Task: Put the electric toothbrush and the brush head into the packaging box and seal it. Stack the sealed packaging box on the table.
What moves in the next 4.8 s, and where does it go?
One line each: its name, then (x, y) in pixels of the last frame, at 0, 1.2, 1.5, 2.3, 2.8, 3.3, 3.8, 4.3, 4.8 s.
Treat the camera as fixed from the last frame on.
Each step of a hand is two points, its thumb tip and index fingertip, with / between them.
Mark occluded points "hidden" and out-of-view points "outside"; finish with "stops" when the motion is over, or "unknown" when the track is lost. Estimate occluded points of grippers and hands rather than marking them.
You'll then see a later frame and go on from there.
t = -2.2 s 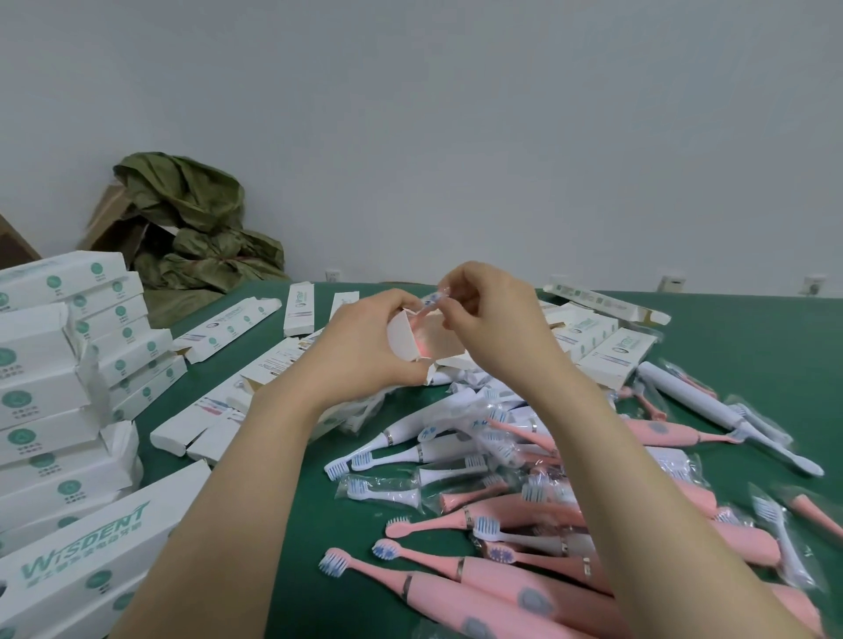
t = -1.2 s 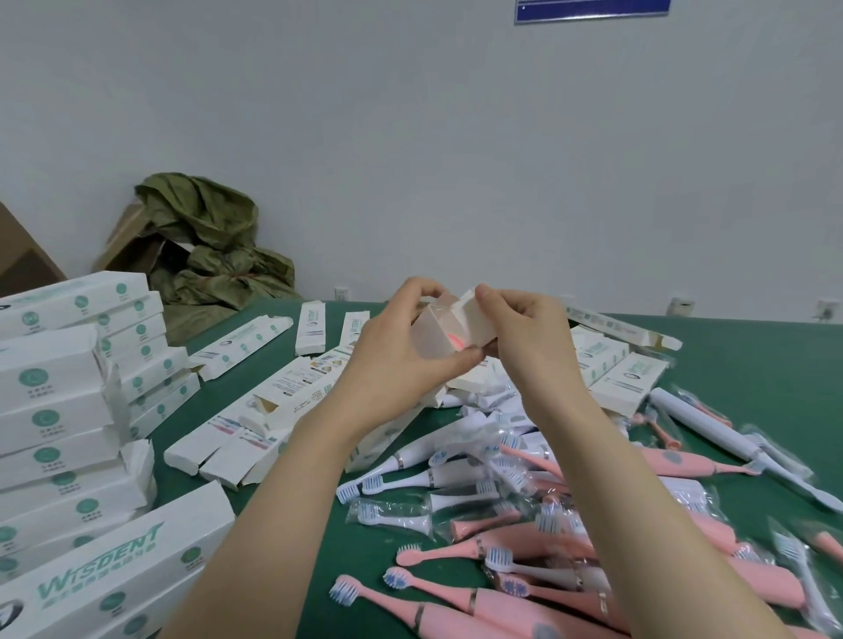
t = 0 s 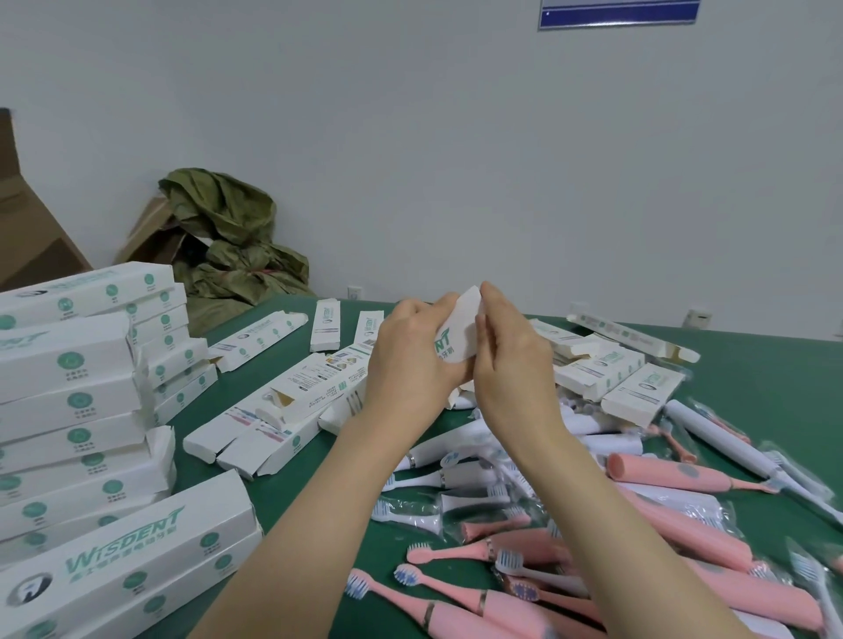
white Wisdent toothbrush box: (456, 332) (34, 572) (105, 525) stops
white Wisdent toothbrush box: (345, 408) (345, 408) (345, 408) (420, 371) (451, 304) (518, 276) (479, 292) (477, 315) (472, 308)
left hand: (489, 332)/(476, 295) (210, 513)/(236, 445) (286, 497)/(291, 427) (366, 389)/(367, 347) (475, 344)/(418, 247) (526, 304)/(502, 259) (514, 304)/(487, 278) (509, 343)/(494, 301) (500, 336)/(484, 300)
right hand: (482, 315)/(474, 283) (445, 417)/(442, 440) (447, 417)/(444, 442) (460, 380)/(453, 355) (421, 357)/(411, 316) (506, 254)/(492, 228) (498, 279)/(471, 247) (491, 299)/(476, 270) (494, 288)/(478, 256)

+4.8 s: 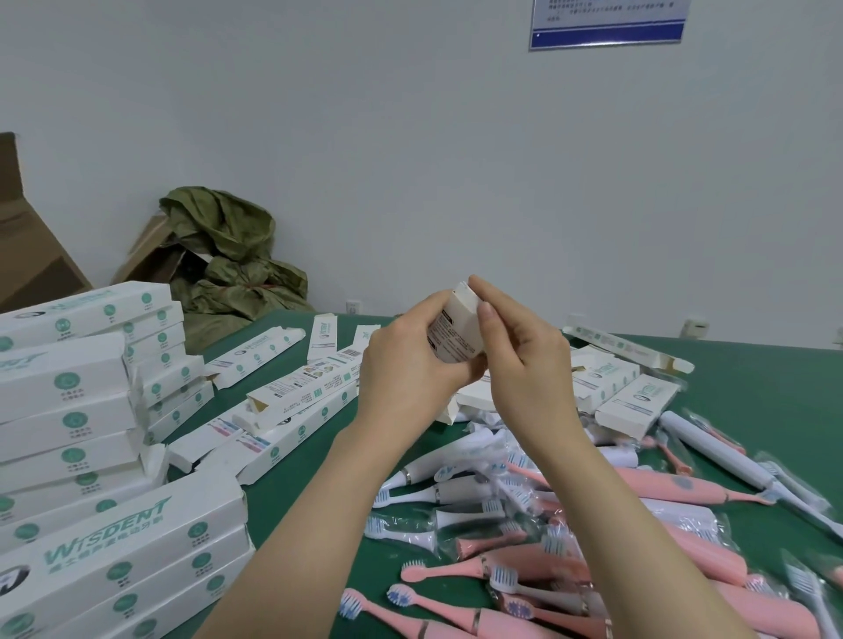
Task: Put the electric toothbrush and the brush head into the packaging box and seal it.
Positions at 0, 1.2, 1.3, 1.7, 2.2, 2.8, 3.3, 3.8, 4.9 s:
white Wisdent toothbrush box: (456, 327) (435, 315) (434, 291) (425, 311) (467, 336) (463, 344) (430, 345) (340, 328) (417, 391)
white electric toothbrush handle: (450, 456) (450, 456) (450, 456) (450, 456) (450, 456) (450, 456) (450, 456) hidden (393, 439)
white brush head: (373, 494) (373, 494) (373, 494) (373, 494) (373, 494) (373, 494) (373, 494) (373, 494) (503, 346)
left hand: (491, 351)/(475, 315) (469, 342)/(454, 296) (473, 328)/(443, 263) (410, 304)/(382, 239) (498, 371)/(475, 266) (471, 306)/(474, 344) (469, 370)/(462, 319) (393, 305)/(387, 271) (452, 392)/(447, 332)
right hand: (483, 304)/(467, 272) (467, 300)/(440, 276) (507, 299)/(482, 291) (487, 345)/(478, 368) (486, 306)/(509, 299) (512, 309)/(476, 312) (487, 324)/(454, 319) (417, 456)/(391, 462) (498, 372)/(500, 381)

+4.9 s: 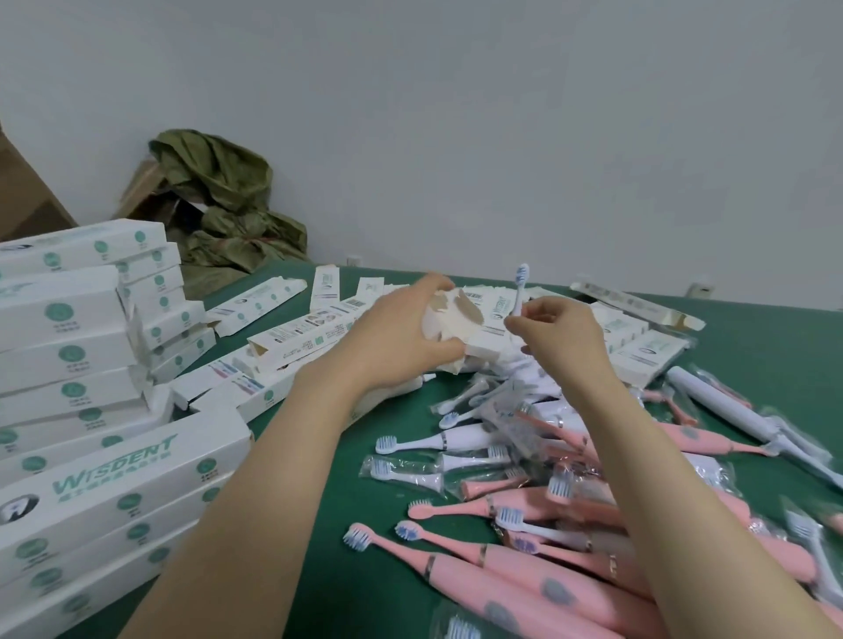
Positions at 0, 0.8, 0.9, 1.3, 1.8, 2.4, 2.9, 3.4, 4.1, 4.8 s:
white Wisdent toothbrush box: (428, 336) (402, 427) (402, 427) (402, 427) (402, 427) (402, 427) (402, 427) (422, 415) (398, 362) (404, 365)
white electric toothbrush handle: (402, 385) (417, 351) (428, 332) (444, 322) (459, 319) (454, 316) (539, 307) (676, 363) (699, 372) (712, 386)
white brush head: (519, 292) (553, 308) (554, 301) (546, 287) (538, 280) (490, 215) (498, 229) (650, 314) (666, 340) (682, 347)
left hand: (463, 340)/(458, 278) (409, 369)/(412, 345) (422, 348)/(428, 323) (439, 338)/(444, 313) (451, 334)/(456, 318) (463, 295)/(460, 284) (470, 356)/(457, 317) (424, 465)/(428, 399) (455, 319)/(447, 287) (449, 306)/(444, 263)
right hand: (510, 322)/(511, 330) (517, 329)/(522, 319) (515, 317)/(519, 311) (506, 293)/(500, 291) (496, 298)/(494, 294) (467, 295)/(461, 305) (532, 322)/(536, 332) (691, 386)/(698, 389) (698, 390)/(714, 398) (565, 291)/(560, 307)

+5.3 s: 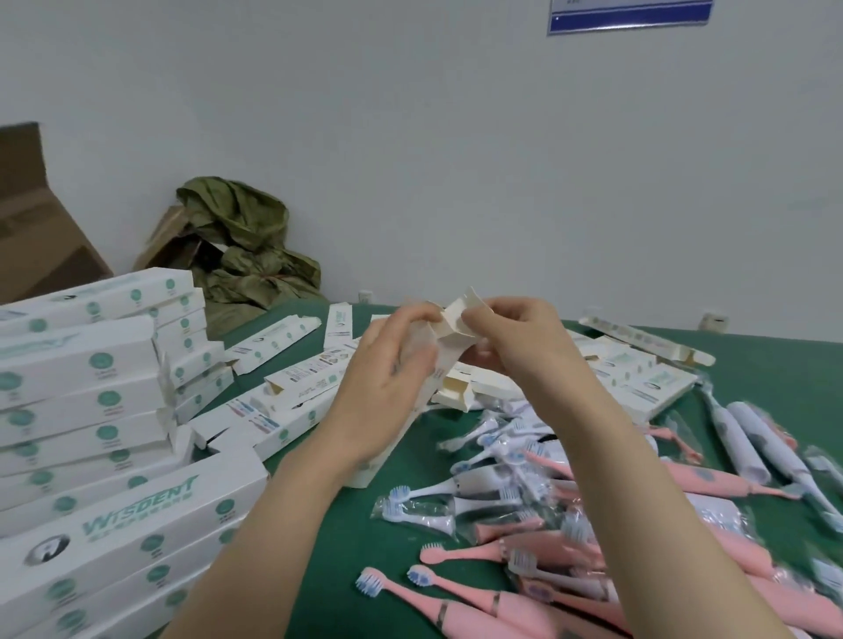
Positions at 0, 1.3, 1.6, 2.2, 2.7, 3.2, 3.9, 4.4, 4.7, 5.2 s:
white Wisdent toothbrush box: (419, 382) (361, 347) (361, 315) (306, 361) (336, 372) (436, 321) (334, 362) (359, 354) (406, 332) (425, 338)
white electric toothbrush: (474, 484) (464, 473) (491, 348) (492, 379) (478, 353) hidden hidden hidden hidden hidden
wrapped white brush head: (398, 416) (398, 416) (398, 416) (398, 416) (398, 416) (398, 416) (398, 416) (449, 294) (445, 290) (445, 309)
left hand: (435, 339)/(453, 319) (411, 308)/(393, 266) (397, 301)/(373, 258) (406, 366)/(411, 316) (433, 367)/(439, 316) (465, 339)/(454, 294) (382, 302)/(349, 268) (407, 324)/(382, 282) (456, 349)/(431, 298) (465, 363)/(445, 305)
right hand: (467, 322)/(447, 327) (477, 466)/(453, 458) (490, 338)/(477, 323) (496, 401)/(493, 375) (502, 350)/(503, 339) (461, 319)/(458, 315) (417, 395)/(399, 389) (446, 289)/(441, 294) (432, 299)/(439, 293) (433, 319)/(434, 323)

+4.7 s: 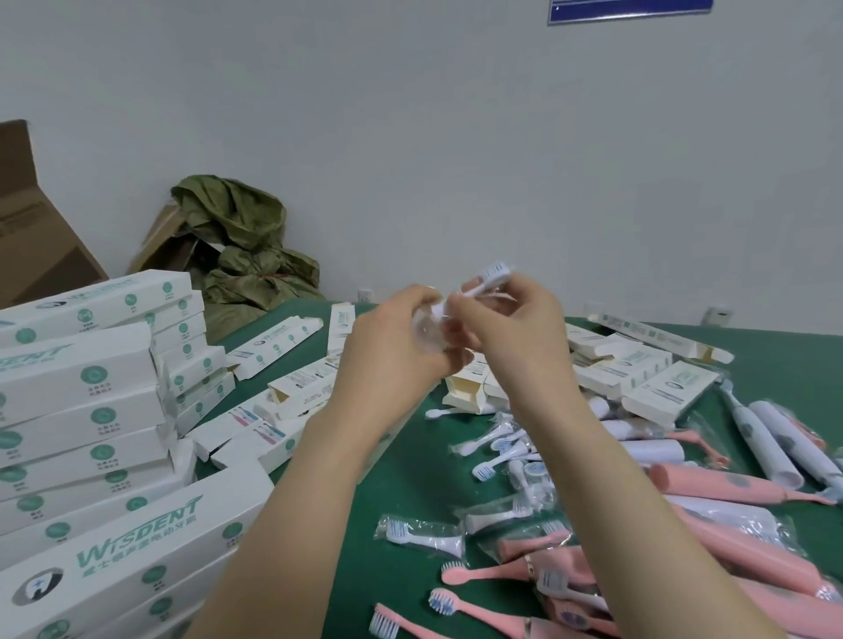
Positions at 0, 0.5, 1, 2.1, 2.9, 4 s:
white Wisdent toothbrush box: (424, 336) (444, 342) (417, 338) (391, 341) (441, 343) (432, 366)
wrapped white brush head: (472, 291) (467, 311) (436, 328) hidden hidden hidden
wrapped white brush head: (482, 439) (482, 439) (482, 439) (453, 331) (469, 319) hidden
left hand: (474, 352)/(446, 298) (483, 367)/(461, 305) (458, 360)/(429, 290) (437, 345)/(397, 283) (475, 357)/(438, 296) (488, 355)/(446, 271)
right hand: (450, 299)/(458, 293) (450, 320)/(451, 325) (437, 304)/(425, 321) (456, 285)/(457, 294) (457, 311)/(457, 310) (494, 314)/(472, 304)

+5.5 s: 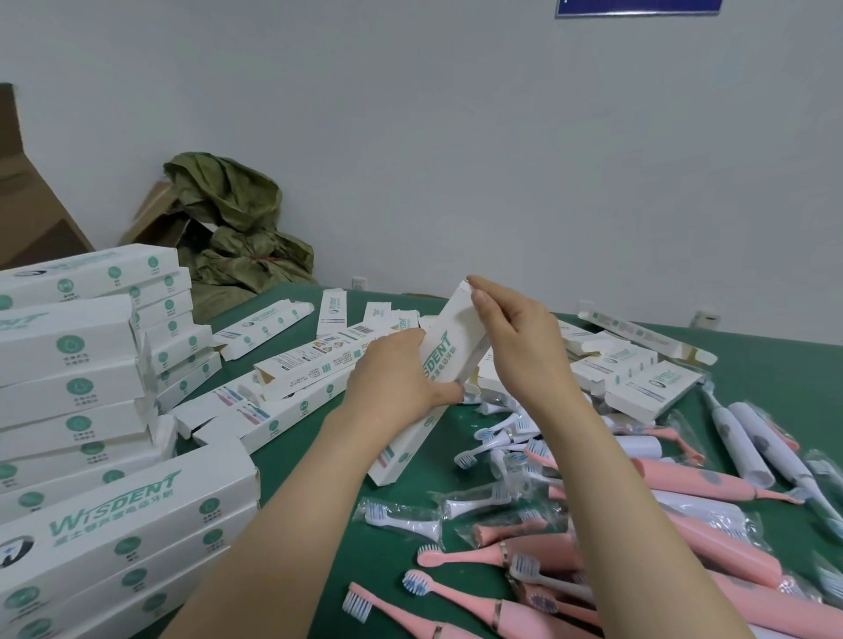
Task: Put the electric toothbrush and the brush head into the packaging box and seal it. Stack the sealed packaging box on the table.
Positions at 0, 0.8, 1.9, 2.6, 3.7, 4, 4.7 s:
white Wisdent toothbrush box: (432, 375) (327, 368) (93, 487) stops
white Wisdent toothbrush box: (316, 360) (316, 360) (316, 360) (396, 349) (482, 254) (493, 273) (481, 301)
left hand: (462, 382)/(434, 364) (376, 379)/(376, 310) (367, 429)/(374, 343) (370, 370)/(332, 342) (516, 285)/(499, 228) (527, 308)/(493, 233) (424, 328)/(400, 272)
right hand: (477, 290)/(463, 274) (521, 297)/(497, 306) (457, 405)/(457, 421) (487, 388)/(479, 365) (534, 250)/(553, 159) (525, 255)/(499, 220) (597, 305)/(577, 287)

